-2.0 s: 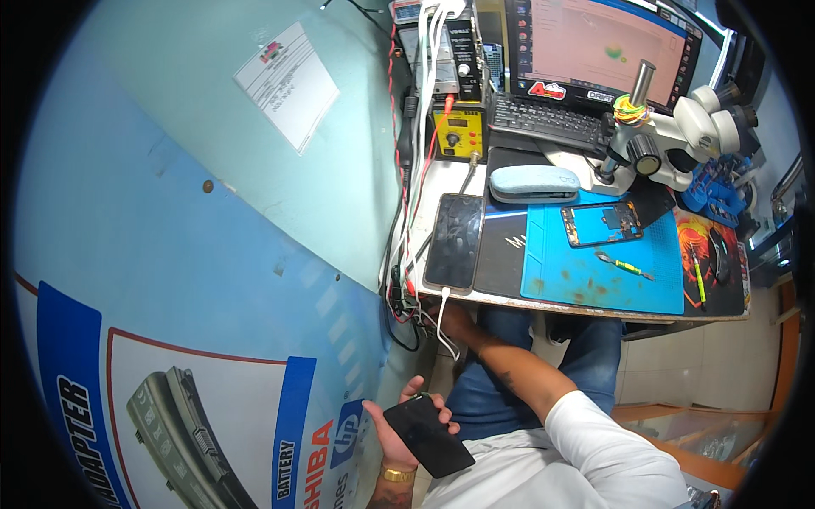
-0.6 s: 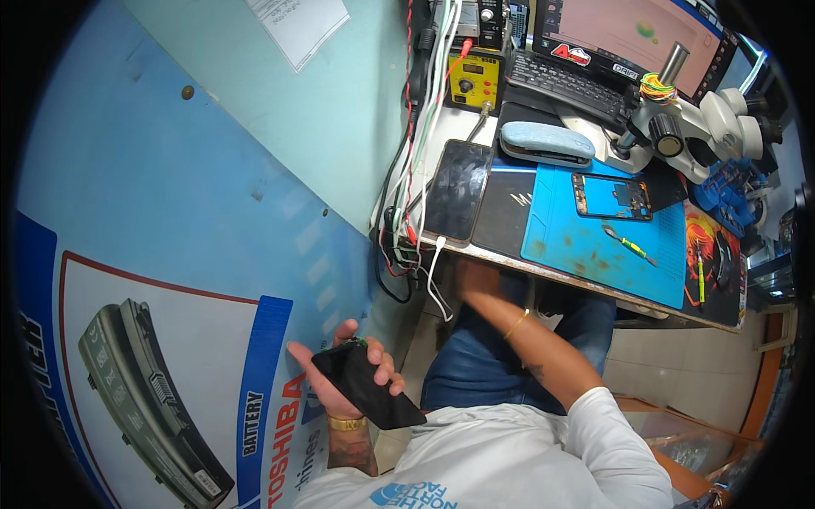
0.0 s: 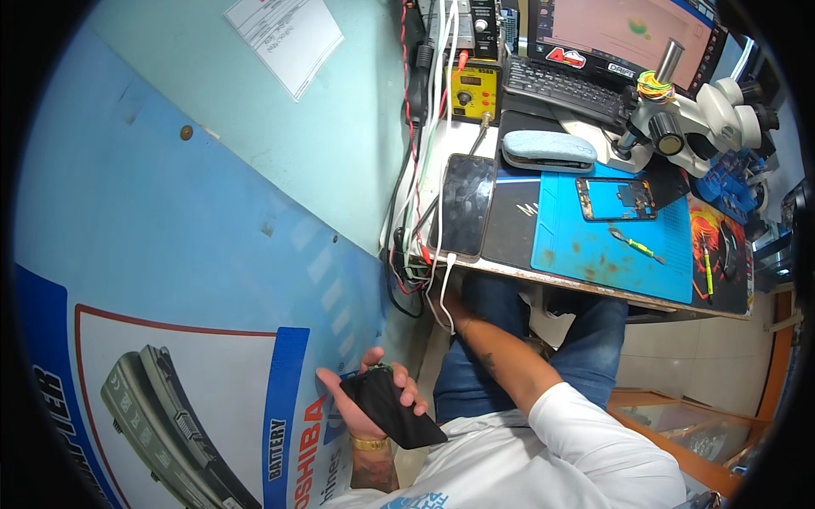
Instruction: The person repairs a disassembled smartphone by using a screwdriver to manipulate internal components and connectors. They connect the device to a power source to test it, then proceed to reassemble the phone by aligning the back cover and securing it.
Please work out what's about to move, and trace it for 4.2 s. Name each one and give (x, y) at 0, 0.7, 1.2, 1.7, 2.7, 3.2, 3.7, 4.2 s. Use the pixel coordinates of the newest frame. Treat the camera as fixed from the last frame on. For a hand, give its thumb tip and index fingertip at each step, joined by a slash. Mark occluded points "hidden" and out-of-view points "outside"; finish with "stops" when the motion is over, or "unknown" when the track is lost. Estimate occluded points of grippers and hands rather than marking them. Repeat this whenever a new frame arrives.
black smartphone with exposed circuit board: (392, 407) (414, 396) (501, 357) (546, 246) (547, 254) (546, 259) (548, 263) (552, 258)
white charging cable: hidden hidden (541, 320) (595, 305) (525, 363) (526, 364) (519, 366) (524, 371)
left hand: (317, 373)/(370, 350) (350, 347)/(413, 325) (471, 304)/(523, 302) (487, 192)/(537, 179) (489, 192)/(544, 183) (506, 191)/(550, 188) (510, 192)/(559, 197) (506, 188)/(563, 194)
right hand: (422, 300)/(425, 300) (453, 291)/(452, 278) (575, 338)/(563, 322) (637, 342)/(626, 311) (560, 323)/(545, 318) (553, 327)/(538, 324) (550, 323)/(540, 328) (565, 327)/(555, 325)

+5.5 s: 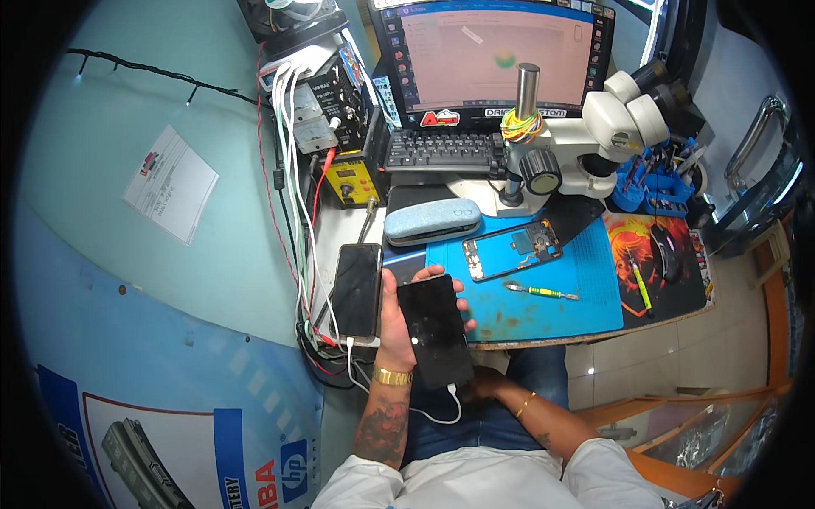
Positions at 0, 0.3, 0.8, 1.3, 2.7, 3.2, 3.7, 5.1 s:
black smartphone with exposed circuit board: (436, 331) (436, 325) (432, 328) (430, 331) (423, 305) (432, 319) (429, 328) (438, 329)
left hand: (381, 272)/(436, 266) (379, 268)/(433, 260) (378, 271)/(431, 266) (377, 274)/(429, 269) (375, 276)/(428, 271) (372, 272)/(420, 260) (368, 279)/(420, 264) (377, 277)/(430, 266)
right hand: (460, 393)/(457, 378) (459, 389)/(459, 381) (462, 391)/(454, 378) (458, 388)/(450, 373) (458, 351)/(448, 339) (465, 384)/(455, 373) stops

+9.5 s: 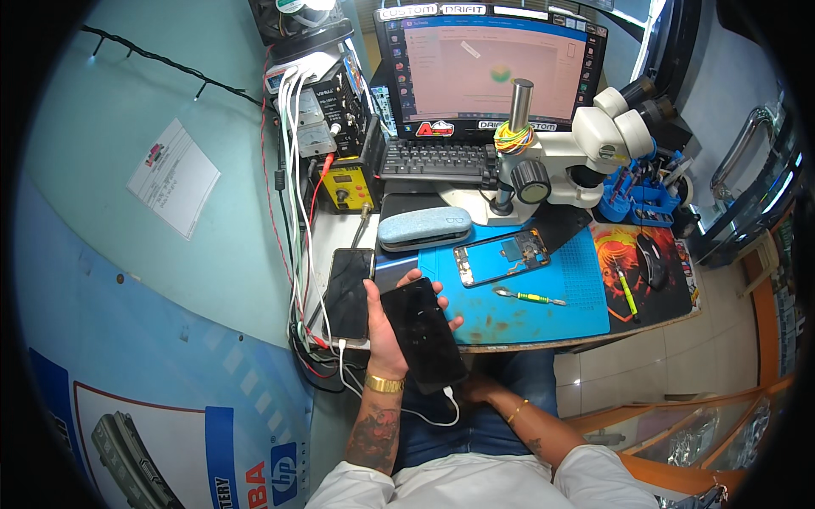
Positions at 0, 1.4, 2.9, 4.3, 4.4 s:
black smartphone with exposed circuit board: (423, 335) (424, 335) (403, 427) (424, 399) (427, 398)
white charging cable: (430, 422) (430, 423) (350, 374) (374, 390) (374, 391)
left hand: (363, 283)/(417, 273) (365, 283)/(417, 273) (333, 378)/(415, 372) (441, 439)/(411, 369) (439, 439)/(414, 372)
right hand: (448, 398)/(446, 381) (448, 394)/(442, 378) (434, 487)/(408, 445) (421, 461)/(432, 403) (421, 460)/(433, 401)

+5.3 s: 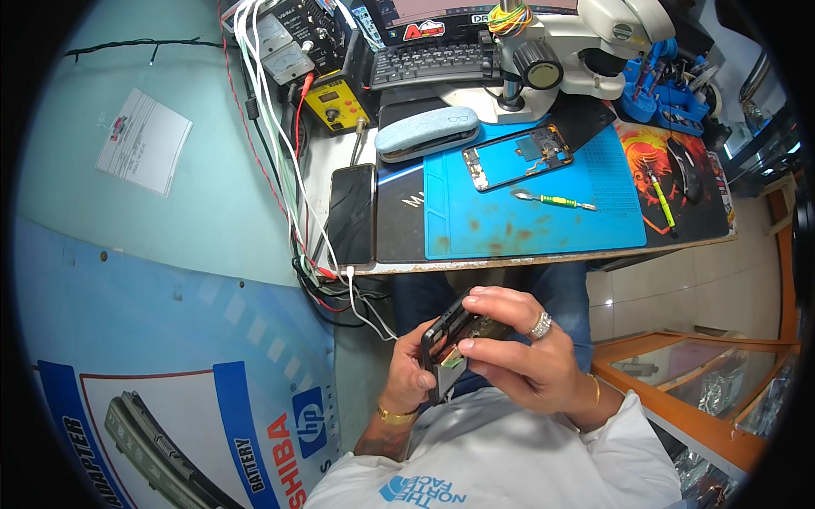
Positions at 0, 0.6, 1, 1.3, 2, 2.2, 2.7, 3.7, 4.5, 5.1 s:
black smartphone with exposed circuit board: (452, 346) (461, 358) (468, 353) (471, 351) (468, 354) (469, 355) (469, 355) (476, 352) stops
white charging cable: (382, 323) (389, 331) (398, 342) (401, 348) (401, 342) (401, 343) (400, 342) (403, 346) stops
green and yellow metal pry tool: (555, 200) (555, 200) (555, 200) (555, 200) (555, 200) (555, 200) (555, 200) (555, 200) (560, 216) (506, 336)
left hand: (431, 383)/(454, 312) (430, 397)/(465, 310) (433, 380)/(480, 315) (436, 365)/(488, 319) (435, 376)/(482, 325) (438, 376)/(483, 321) (443, 380)/(482, 313) (450, 356)/(494, 318) (450, 361)/(492, 317) (459, 370)/(498, 327)
right hand: (476, 367)/(466, 345) (486, 396)/(474, 380) (490, 382)/(479, 363) (496, 369)/(484, 351) (491, 389)/(483, 373) (490, 385)/(484, 370) (491, 393)/(488, 375) (470, 389)/(468, 344) (550, 237)/(546, 207) (500, 351)/(491, 340)

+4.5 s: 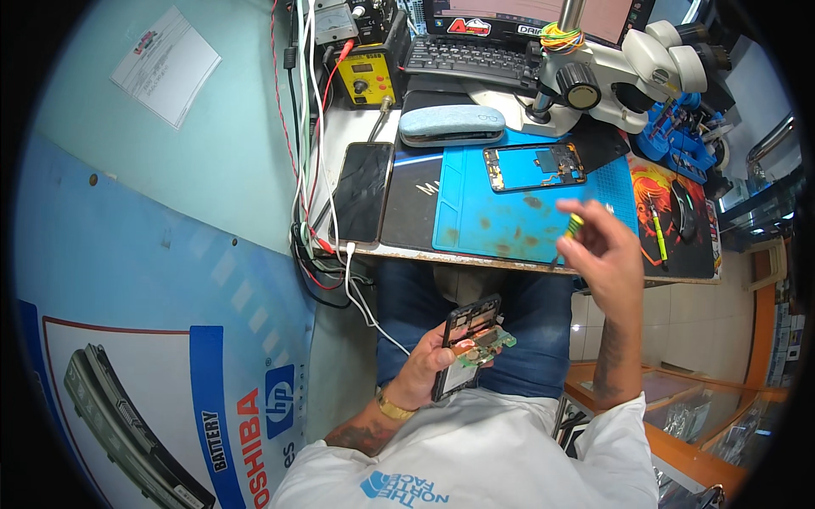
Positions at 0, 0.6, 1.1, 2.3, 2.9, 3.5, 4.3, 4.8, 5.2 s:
black smartphone with exposed circuit board: (466, 349) (469, 354) (470, 351) (487, 222) (483, 145) (455, 136) (468, 134) (469, 137) (475, 136)
white charging cable: (388, 337) (393, 338) (393, 337) (387, 329) (449, 291) (438, 274) (445, 269) (446, 274) (447, 279)
green and yellow metal pry tool: (573, 228) (514, 333) (517, 334) (589, 213) stops
left hand: (446, 354)/(485, 316) (454, 364)/(491, 327) (454, 361)/(489, 326) (524, 253)/(469, 196) (442, 172)/(449, 145) (435, 158)/(427, 133) (447, 154)/(439, 131) (455, 154)/(438, 132) (460, 156)/(442, 130)
right hand: (558, 246)/(559, 217) (504, 348)/(497, 336) (506, 344)/(501, 333) (481, 312)/(496, 266) (503, 190)/(491, 170) (475, 168)/(470, 151) (497, 177)/(503, 145) (519, 214)/(517, 187) (511, 200)/(512, 176)

